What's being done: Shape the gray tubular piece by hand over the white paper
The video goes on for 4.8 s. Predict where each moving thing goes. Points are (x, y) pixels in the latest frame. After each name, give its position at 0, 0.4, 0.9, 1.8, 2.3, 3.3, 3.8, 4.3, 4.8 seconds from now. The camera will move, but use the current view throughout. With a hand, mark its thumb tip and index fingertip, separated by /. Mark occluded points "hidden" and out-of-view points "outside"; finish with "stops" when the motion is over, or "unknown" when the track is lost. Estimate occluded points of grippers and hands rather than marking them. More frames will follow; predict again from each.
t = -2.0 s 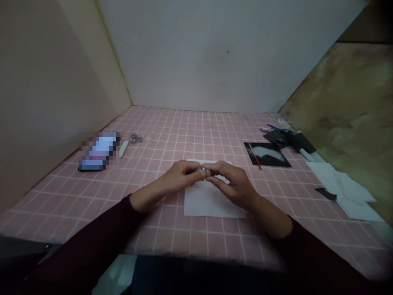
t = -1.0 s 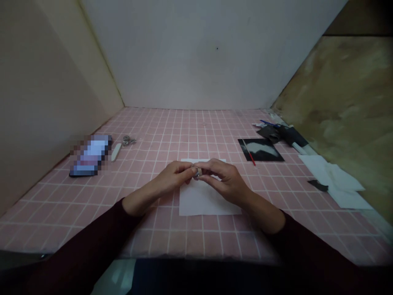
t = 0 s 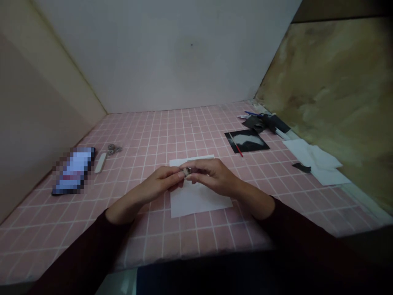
gray rolled tube: (185, 172) (183, 170) (190, 162) (191, 161) (193, 158) (193, 157) (193, 157) (195, 160) (192, 156)
left hand: (186, 174)/(181, 186) (186, 172)/(188, 176) (188, 169)/(190, 176) stops
right hand: (188, 178)/(179, 173) (192, 165)/(189, 161) (189, 164)/(189, 165) (195, 152)/(196, 155) (190, 157)/(195, 163) (191, 153)/(195, 160) (192, 155)/(193, 159) (200, 145)/(202, 152) (193, 154)/(194, 157)

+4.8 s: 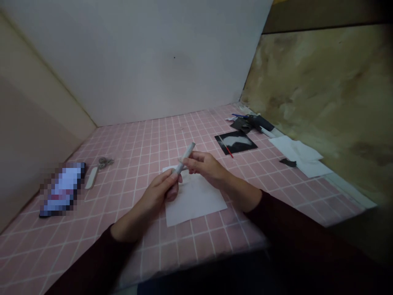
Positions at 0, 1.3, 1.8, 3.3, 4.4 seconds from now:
right hand: (183, 160)/(184, 163) (188, 156)/(192, 159) (183, 164)/(188, 166) (185, 160)/(191, 163) (182, 164)/(189, 165)

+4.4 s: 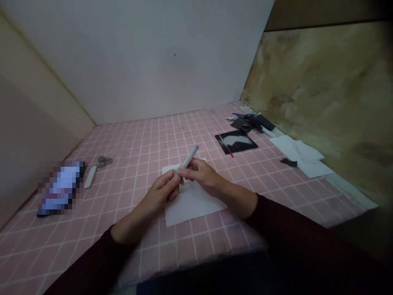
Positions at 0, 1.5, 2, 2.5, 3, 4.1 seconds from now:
right hand: (181, 163)/(188, 164) (187, 159)/(180, 155) (186, 160)/(187, 162) (189, 155)/(193, 157) (184, 160)/(190, 162) (189, 153)/(195, 157)

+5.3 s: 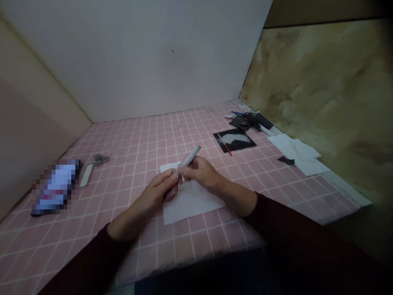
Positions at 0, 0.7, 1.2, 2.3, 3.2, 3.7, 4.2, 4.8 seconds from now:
left hand: (179, 174)/(180, 183) (179, 174)/(181, 185) (177, 172)/(178, 181) (177, 177)/(181, 162) (174, 182)/(184, 164) (177, 179)/(177, 179) (180, 177)/(176, 187) (180, 177)/(178, 186)
right hand: (182, 161)/(190, 162) (198, 139)/(203, 152) (201, 139)/(202, 145) (196, 142)/(199, 149) (192, 147)/(198, 154) (189, 153)/(191, 154) (182, 164)/(186, 164) (181, 163)/(187, 164)

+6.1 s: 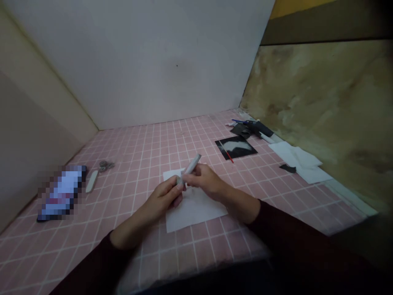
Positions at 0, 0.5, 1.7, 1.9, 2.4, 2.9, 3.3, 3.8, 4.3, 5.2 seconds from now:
left hand: (184, 184)/(182, 193) (184, 184)/(183, 193) (184, 183)/(182, 192) (184, 184)/(184, 192) (184, 184)/(183, 191) (184, 184)/(184, 192) (183, 183)/(184, 192) (180, 186)/(186, 171) (180, 185)/(186, 173) (182, 183)/(182, 188)
right hand: (185, 169)/(190, 170) (187, 167)/(194, 167) (187, 167)/(194, 169) (187, 166)/(193, 167) (184, 171)/(190, 170) (191, 160)/(198, 163) (198, 149)/(202, 158) (197, 153)/(204, 161) (192, 156)/(194, 164) (196, 153)/(200, 158)

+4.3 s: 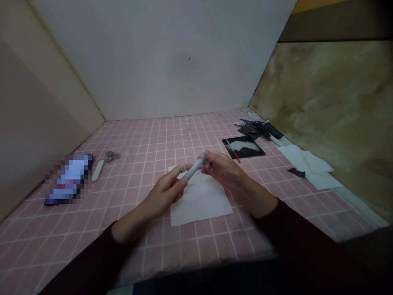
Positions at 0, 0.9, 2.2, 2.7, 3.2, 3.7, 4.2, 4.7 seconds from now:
gray rolled tube: (192, 170) (195, 168) (196, 169) (199, 168) (198, 169) (194, 169) (192, 174) (190, 178)
left hand: (188, 180)/(193, 169) (190, 179)/(189, 184) (186, 187)/(193, 165) (178, 189)/(195, 170) (181, 190)/(198, 173) (186, 186)/(197, 167) (184, 192)/(198, 167) (187, 188)/(195, 168)
right hand: (202, 152)/(202, 161) (206, 149)/(209, 155) (204, 150)/(205, 161) (204, 156)/(210, 165) (203, 154)/(206, 164) (200, 160)/(198, 160) (196, 166)/(198, 170) (195, 167)/(197, 170)

